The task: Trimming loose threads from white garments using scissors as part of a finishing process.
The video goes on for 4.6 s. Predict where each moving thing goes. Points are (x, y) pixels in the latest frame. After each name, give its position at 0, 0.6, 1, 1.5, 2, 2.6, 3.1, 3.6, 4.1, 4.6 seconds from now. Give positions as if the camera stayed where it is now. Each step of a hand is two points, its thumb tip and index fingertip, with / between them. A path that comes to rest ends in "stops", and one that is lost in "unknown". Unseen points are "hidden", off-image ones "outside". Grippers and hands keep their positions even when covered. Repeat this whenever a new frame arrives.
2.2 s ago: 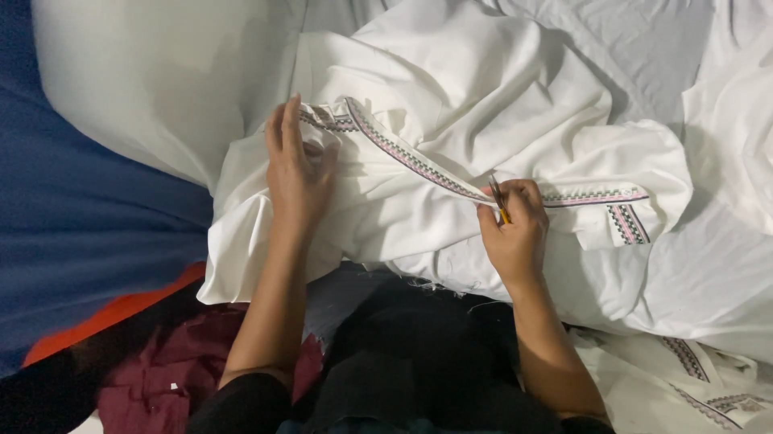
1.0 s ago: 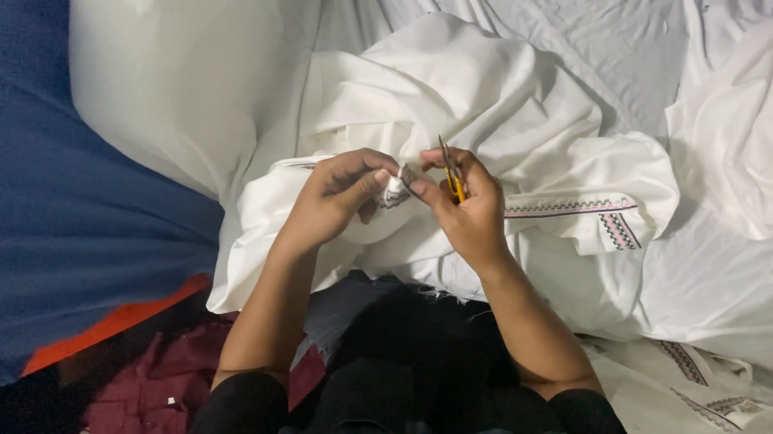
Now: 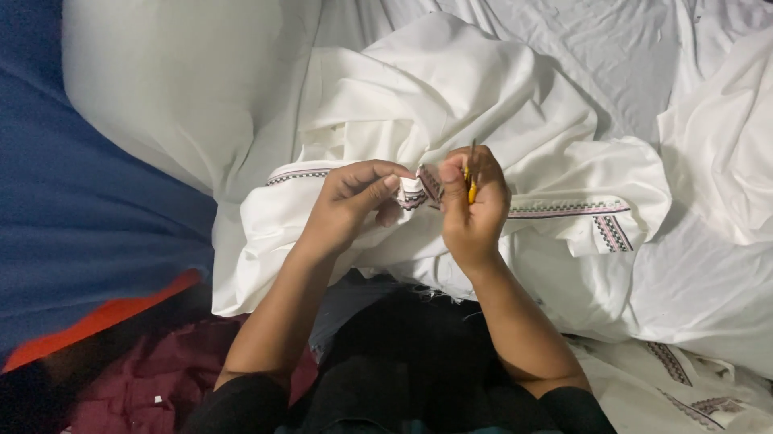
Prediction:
yellow-handled thread scissors: (471, 176) (476, 159) (434, 202) (430, 199) (430, 200) (430, 197) (435, 203) stops
left hand: (395, 178)/(410, 181) (401, 196)/(403, 181) (403, 184)/(404, 176) (410, 187)/(411, 174) (408, 188)/(411, 176) (407, 189)/(409, 175) (396, 180)/(404, 173) stops
right hand: (451, 163)/(445, 169) (446, 164)/(451, 159) (422, 207)/(437, 173) (419, 202)/(429, 178) (421, 202)/(428, 182) (422, 200)/(428, 180) (430, 211)/(439, 191) (428, 212)/(436, 192) stops

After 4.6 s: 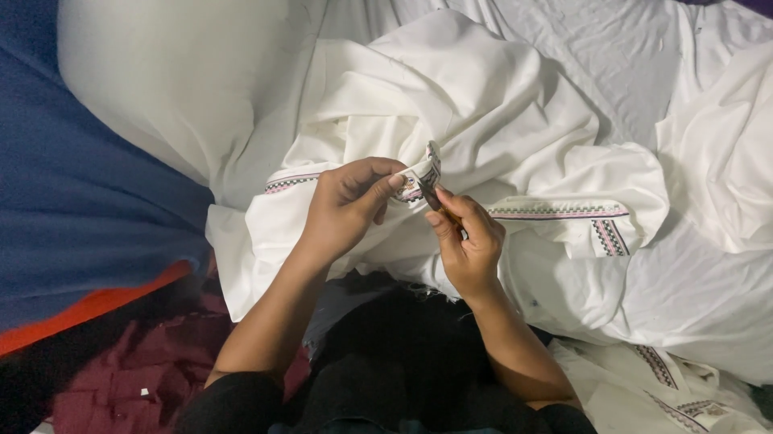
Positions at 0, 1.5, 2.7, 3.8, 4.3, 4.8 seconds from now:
yellow-handled thread scissors: (437, 204) (439, 212) (445, 212) (454, 208) (445, 210) (445, 209)
left hand: (401, 178)/(409, 175) (418, 203)/(422, 178) (415, 195)/(412, 192) (418, 202)/(403, 187) (416, 199)/(410, 175) (417, 201)/(412, 179)
right hand: (431, 209)/(438, 192) (430, 192)/(429, 189) (443, 220)/(449, 200) (451, 216)/(460, 200) (442, 224)/(454, 192) (443, 223)/(451, 192)

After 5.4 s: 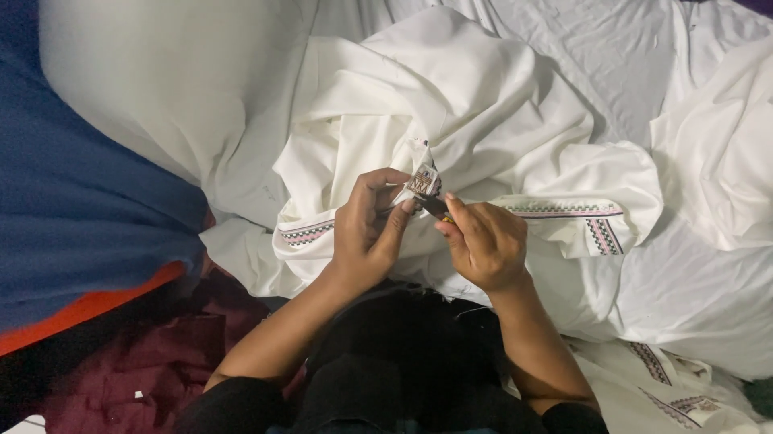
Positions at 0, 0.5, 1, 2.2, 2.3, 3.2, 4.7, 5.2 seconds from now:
yellow-handled thread scissors: (440, 211) (445, 209) (428, 210) (417, 211) (418, 211) (422, 210) (419, 229) (417, 229)
left hand: (412, 203)/(407, 180) (411, 200)/(405, 184) (374, 181)/(388, 183) (375, 195)/(381, 189) (373, 194)/(380, 188) (403, 213)/(392, 184) (375, 202)/(377, 202) (370, 201)/(374, 203)
right hand: (439, 224)/(445, 192) (441, 222)/(448, 194) (426, 224)/(436, 193) (417, 226)/(424, 196) (417, 226)/(425, 196) (421, 225)/(428, 198) (429, 214)/(405, 227) (427, 213)/(405, 226)

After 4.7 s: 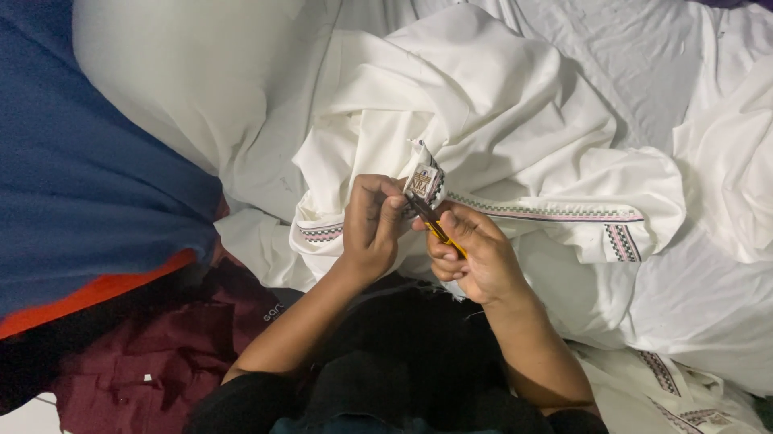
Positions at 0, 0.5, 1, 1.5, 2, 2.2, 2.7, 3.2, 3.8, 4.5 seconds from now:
yellow-handled thread scissors: (436, 225) (434, 225) (435, 224) (433, 221) (448, 210) (435, 209) (431, 209) (435, 206) (445, 203) (452, 198)
left hand: (394, 196)/(396, 196) (390, 195)/(394, 197) (389, 197)/(392, 200) (391, 198)/(394, 202) (391, 195)/(388, 183) (408, 195)/(406, 182) (404, 191)/(407, 187) (409, 191)/(414, 186) (406, 189)/(413, 184) (414, 193)/(407, 180)
right hand: (447, 211)/(422, 223) (446, 209)/(421, 222) (446, 209)/(422, 222) (443, 208)/(422, 221) (453, 212)/(440, 201) (433, 225)/(447, 199) (431, 223)/(446, 198) (438, 220)/(448, 193) (446, 215)/(453, 188) (448, 216)/(463, 187)

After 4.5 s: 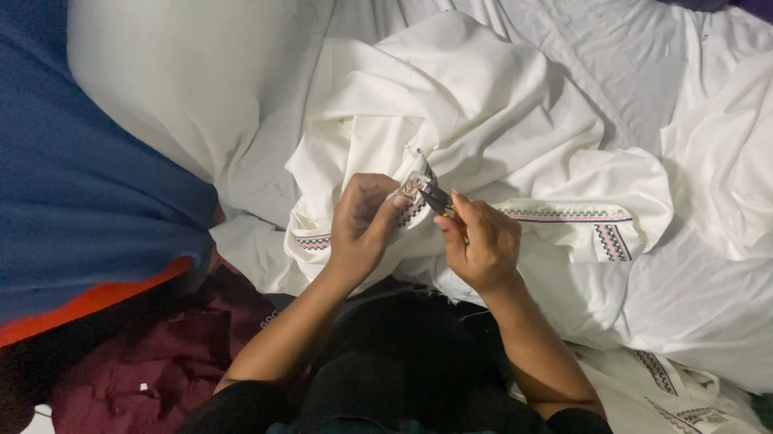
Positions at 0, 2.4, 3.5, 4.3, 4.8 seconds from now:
white garment with embroidered trim: (442, 146) (457, 178) (539, 171) (466, 185) (482, 192)
yellow-handled thread scissors: (441, 203) (714, 150) outside (582, 295) hidden
left hand: (403, 197)/(396, 185) (567, 199)/(603, 81) (453, 70)/(425, 67) (446, 198)/(482, 179) (548, 231)/(572, 172)
right hand: (436, 220)/(451, 192) (688, 156)/(696, 155) outside (548, 288)/(555, 269) (580, 234)/(616, 198)

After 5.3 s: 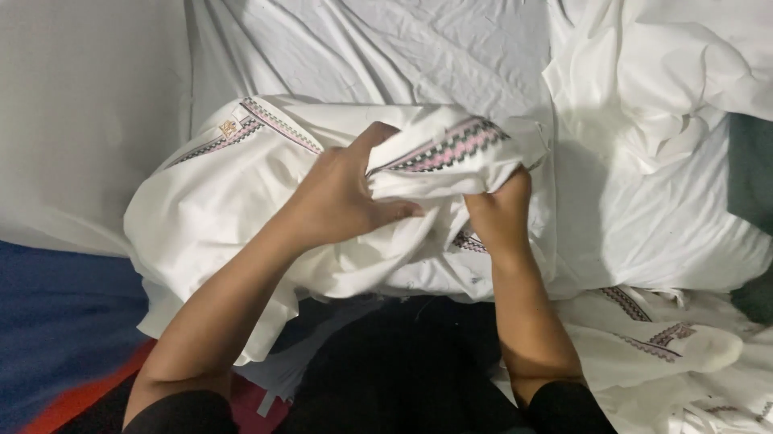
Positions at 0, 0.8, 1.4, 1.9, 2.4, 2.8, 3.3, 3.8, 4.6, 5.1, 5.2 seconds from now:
white garment with embroidered trim: (338, 199) (335, 207) (330, 201) (333, 204) (331, 202) (332, 204) (325, 203) (322, 203) (320, 205) (314, 204) (314, 204)
yellow-handled thread scissors: hidden hidden hidden (485, 147) (501, 143) hidden hidden hidden hidden hidden hidden
left hand: (402, 207)/(405, 140) (396, 179)/(400, 139) (400, 210)/(406, 161) (383, 201)/(392, 172) (387, 198)/(386, 167) (386, 195)/(389, 162) (382, 202)/(376, 166) (416, 213)/(406, 183) (381, 198)/(372, 152) (397, 193)/(395, 162) (401, 201)/(396, 156)
right hand: (441, 182)/(471, 141) (418, 193)/(440, 164) (417, 206)/(435, 158) (435, 213)/(448, 160) (450, 190)/(451, 150) (444, 183)/(449, 162) (435, 195)/(443, 163) (434, 189)/(439, 155) (415, 205)/(423, 170) (420, 190)/(429, 152) (429, 183)/(431, 153)

